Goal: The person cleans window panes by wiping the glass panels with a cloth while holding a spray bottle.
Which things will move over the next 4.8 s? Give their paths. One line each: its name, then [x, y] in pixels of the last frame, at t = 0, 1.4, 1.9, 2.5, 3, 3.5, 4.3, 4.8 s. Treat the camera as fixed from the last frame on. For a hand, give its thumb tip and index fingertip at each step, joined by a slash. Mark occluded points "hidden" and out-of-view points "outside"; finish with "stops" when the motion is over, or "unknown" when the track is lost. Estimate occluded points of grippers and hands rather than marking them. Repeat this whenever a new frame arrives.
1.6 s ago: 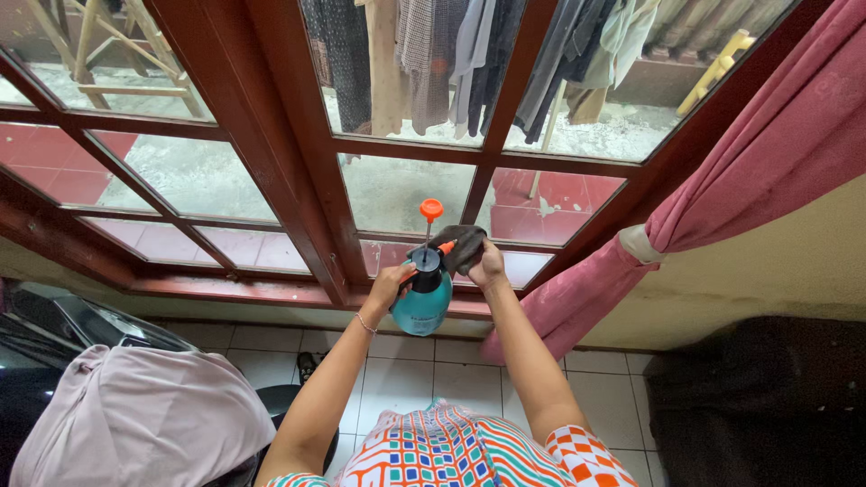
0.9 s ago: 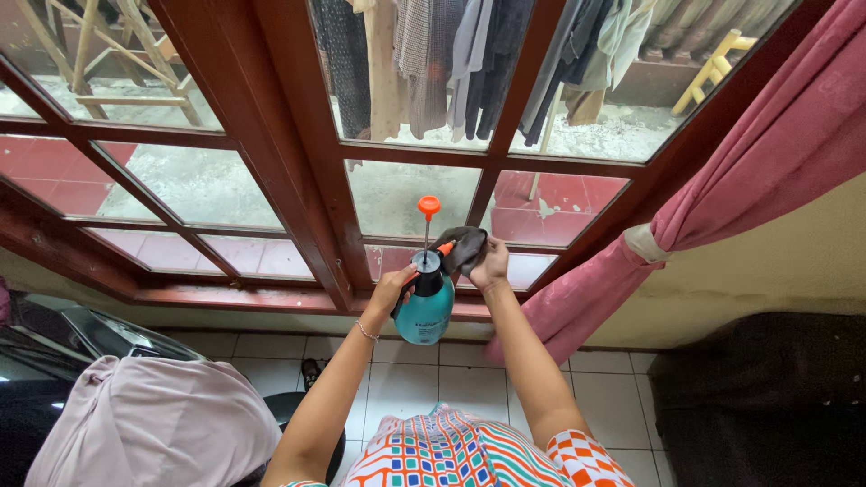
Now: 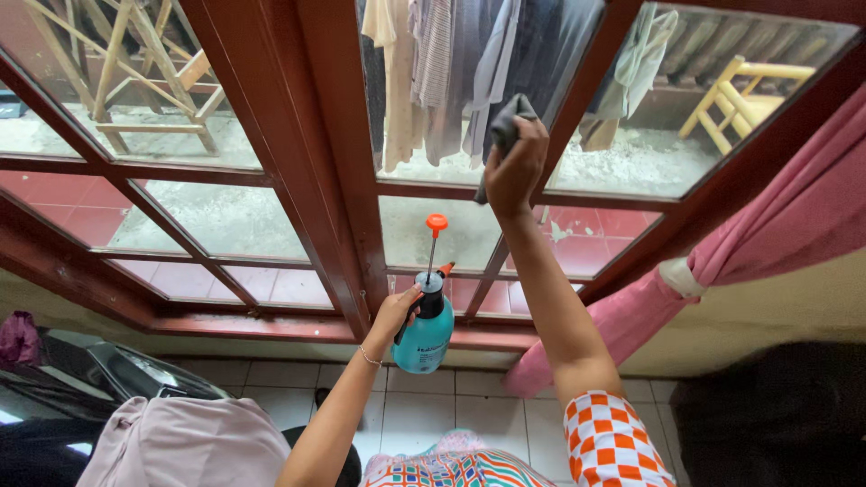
teal spray bottle with orange pump: [424, 333] [430, 277] [415, 280] [415, 262] [397, 283] [390, 293] [385, 288] [390, 282]
dark gray cloth: [506, 130] [493, 111] [485, 69] [462, 82] [417, 74] [392, 53] [391, 63] [386, 34]
left hand: [415, 287]/[423, 303] [426, 259]/[419, 260] [412, 251]/[410, 244] [404, 233]/[406, 222] [393, 252]/[397, 243] [384, 262]/[389, 250] [377, 260]/[379, 250] [382, 250]/[386, 243]
right hand: [497, 136]/[517, 116] [488, 118]/[493, 109] [489, 93]/[486, 82] [470, 91]/[468, 82] [429, 80]/[428, 69] [409, 80]/[397, 62] [405, 87]/[404, 70] [401, 58]/[395, 40]

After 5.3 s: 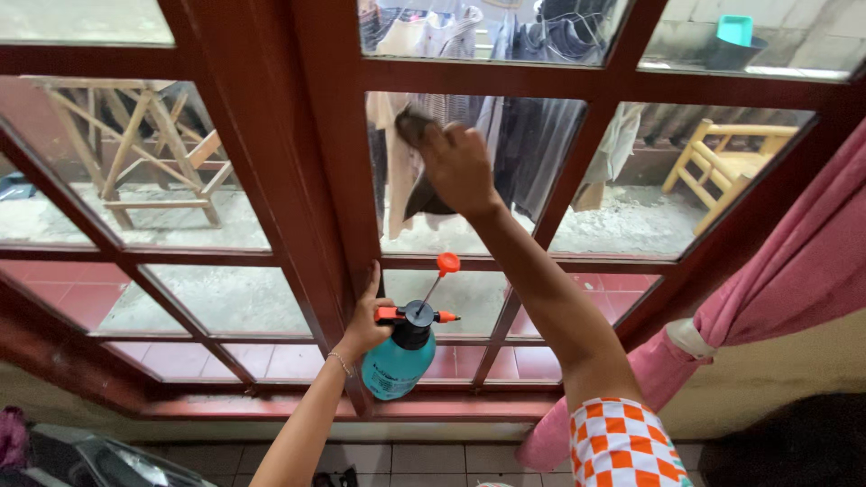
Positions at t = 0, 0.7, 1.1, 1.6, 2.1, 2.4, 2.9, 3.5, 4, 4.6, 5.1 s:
teal spray bottle with orange pump: [401, 358] [414, 354] [419, 350] [456, 312] [447, 333] [439, 350] [421, 356] [409, 368] [405, 371] [410, 364] [395, 369]
dark gray cloth: [415, 138] [496, 136] [533, 169] [533, 183] [544, 202] [517, 270] [491, 282] [421, 270] [403, 264] [471, 273] [388, 261]
left hand: [393, 320]/[396, 314] [403, 317]/[407, 310] [413, 315]/[418, 309] [432, 269]/[440, 261] [431, 289]/[435, 283] [421, 305]/[427, 298] [404, 314]/[407, 307] [391, 329]/[396, 323] [381, 334]/[385, 327] [384, 331]/[387, 324] [372, 332]/[375, 325]
right hand: [426, 155]/[423, 140] [499, 147]/[495, 123] [538, 177]/[534, 152] [537, 189]/[530, 175] [546, 206]/[546, 195] [517, 277]/[515, 263] [493, 273]/[483, 259] [421, 271]/[412, 263] [415, 274]/[401, 263] [474, 276]/[465, 262] [394, 267]/[382, 257]

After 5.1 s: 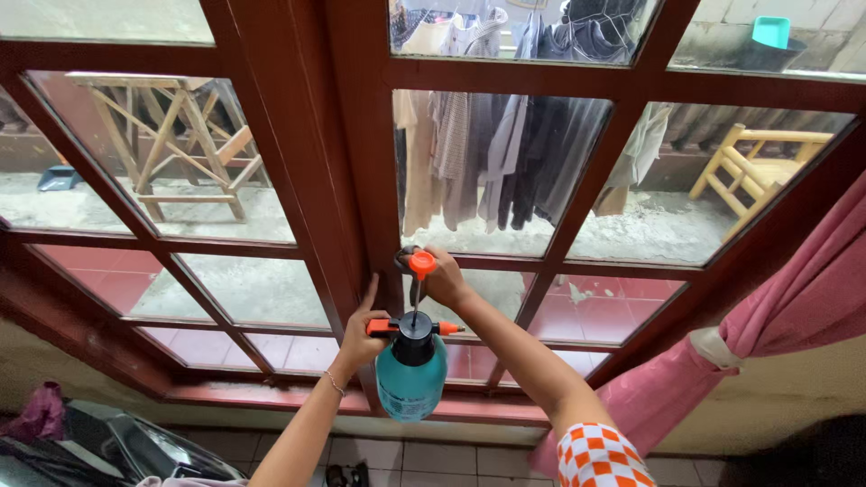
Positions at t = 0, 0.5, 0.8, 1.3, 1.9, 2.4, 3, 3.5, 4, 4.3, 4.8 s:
teal spray bottle with orange pump: [411, 371] [424, 367] [426, 362] [422, 371] [436, 358] [430, 361] [461, 350] [470, 353] [470, 343] [475, 334] [462, 336]
dark gray cloth: [407, 262] [467, 280] [522, 276] [421, 283] [523, 279] [422, 271] [533, 273] [542, 250] [543, 245] [557, 215] [571, 153]
left hand: [389, 332]/[392, 325] [396, 333]/[401, 324] [398, 333]/[402, 325] [392, 339]/[397, 329] [407, 326]/[415, 313] [399, 331]/[404, 320] [432, 318]/[443, 304] [445, 318]/[455, 304] [445, 305]/[453, 294] [445, 295]/[454, 281] [433, 295]/[442, 281]
right hand: [413, 268]/[401, 258] [469, 273]/[468, 264] [524, 276]/[528, 270] [425, 270]/[423, 266] [524, 281]/[523, 264] [428, 268]/[425, 262] [536, 271]/[538, 271] [537, 240]/[547, 244] [543, 238]/[546, 235] [562, 219]/[563, 200] [561, 174]/[589, 139]

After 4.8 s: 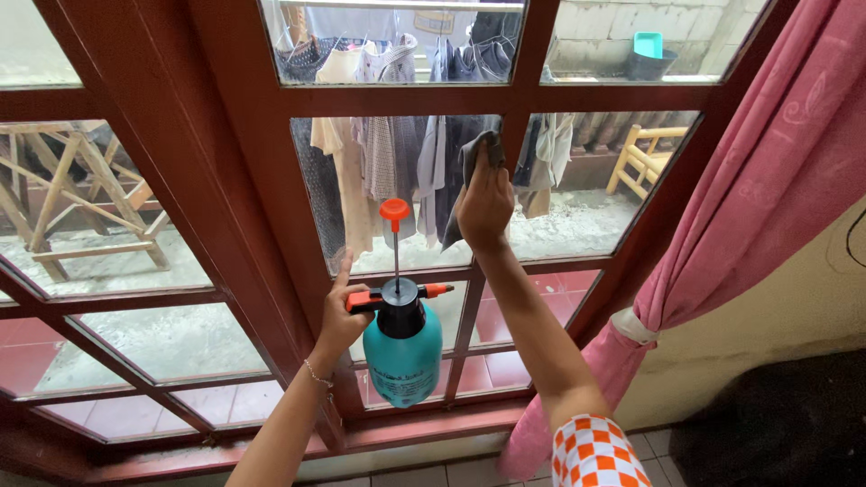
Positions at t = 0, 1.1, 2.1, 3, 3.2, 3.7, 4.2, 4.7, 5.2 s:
teal spray bottle with orange pump: [402, 348] [400, 346] [394, 354] [369, 373] [366, 374] [368, 378] [369, 376] [369, 380] [387, 368]
dark gray cloth: [474, 160] [471, 139] [312, 146] [315, 173] [332, 225] [351, 245] [336, 239] [361, 281] [423, 276]
left hand: [368, 312]/[375, 297] [367, 315]/[375, 296] [359, 328]/[367, 309] [333, 350]/[332, 344] [331, 350]/[334, 339] [331, 354]/[336, 341] [335, 356]/[335, 350] [338, 354]/[336, 347] [352, 345]/[353, 331]
right hand: [469, 180]/[486, 145] [461, 161]/[472, 134] [335, 171]/[314, 144] [329, 188]/[319, 177] [343, 228]/[336, 223] [358, 254]/[358, 244] [343, 249]/[325, 235] [366, 296]/[356, 279] [423, 278]/[417, 268]

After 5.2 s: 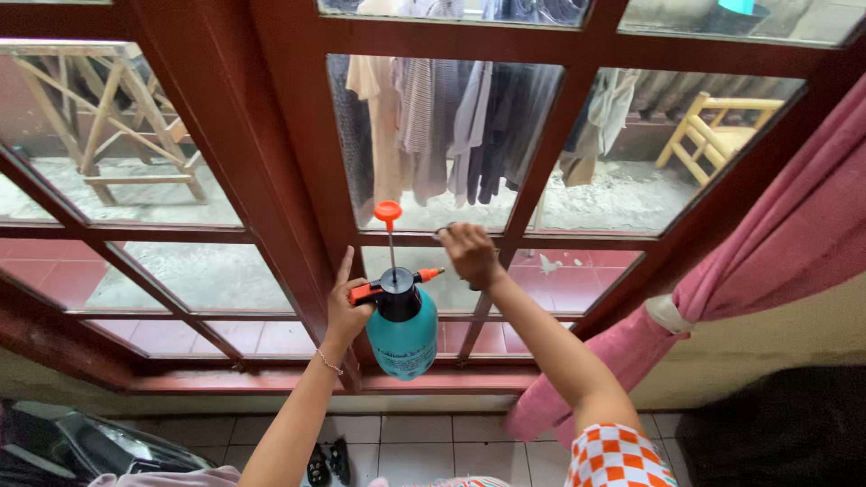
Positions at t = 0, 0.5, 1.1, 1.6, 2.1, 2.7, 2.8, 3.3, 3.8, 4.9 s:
teal spray bottle with orange pump: [402, 327] [402, 332] [402, 328] [438, 324] [468, 329] [461, 313] [460, 312] [455, 322] [456, 324] [487, 327]
dark gray cloth: [448, 239] [442, 222] [401, 238] [487, 240] [555, 181] [546, 110] [542, 112] [511, 199] [573, 112] [535, 240]
left hand: [369, 301]/[372, 287] [368, 306]/[373, 294] [370, 303]/[375, 287] [410, 293]/[414, 281] [445, 295]/[449, 283] [435, 284]/[439, 271] [435, 284]/[437, 276] [428, 293]/[435, 281] [428, 296]/[433, 285] [464, 298]/[466, 289]
right hand: [447, 241]/[443, 231] [445, 227]/[435, 222] [406, 249]/[393, 235] [494, 249]/[487, 235] [551, 196]/[557, 178] [535, 135]/[551, 99] [535, 136]/[546, 99] [511, 213]/[509, 199] [568, 109]/[586, 86] [535, 245]/[537, 234]

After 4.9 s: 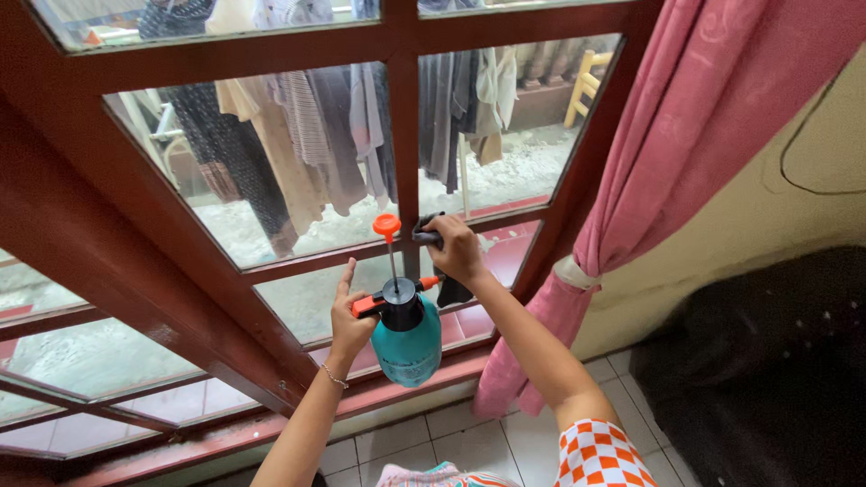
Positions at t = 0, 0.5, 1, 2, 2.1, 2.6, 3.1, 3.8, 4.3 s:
dark gray cloth: [430, 237] [446, 240] [477, 235] [466, 235] [440, 240] [430, 236] [512, 223] [507, 230] [502, 236]
right hand: [432, 241]/[430, 230] [445, 244]/[447, 241] [474, 238]/[479, 228] [463, 236]/[465, 218] [438, 247]/[440, 223] [428, 241]/[422, 228] [511, 229]/[513, 214] [505, 227]/[508, 217] [504, 225]/[506, 215]

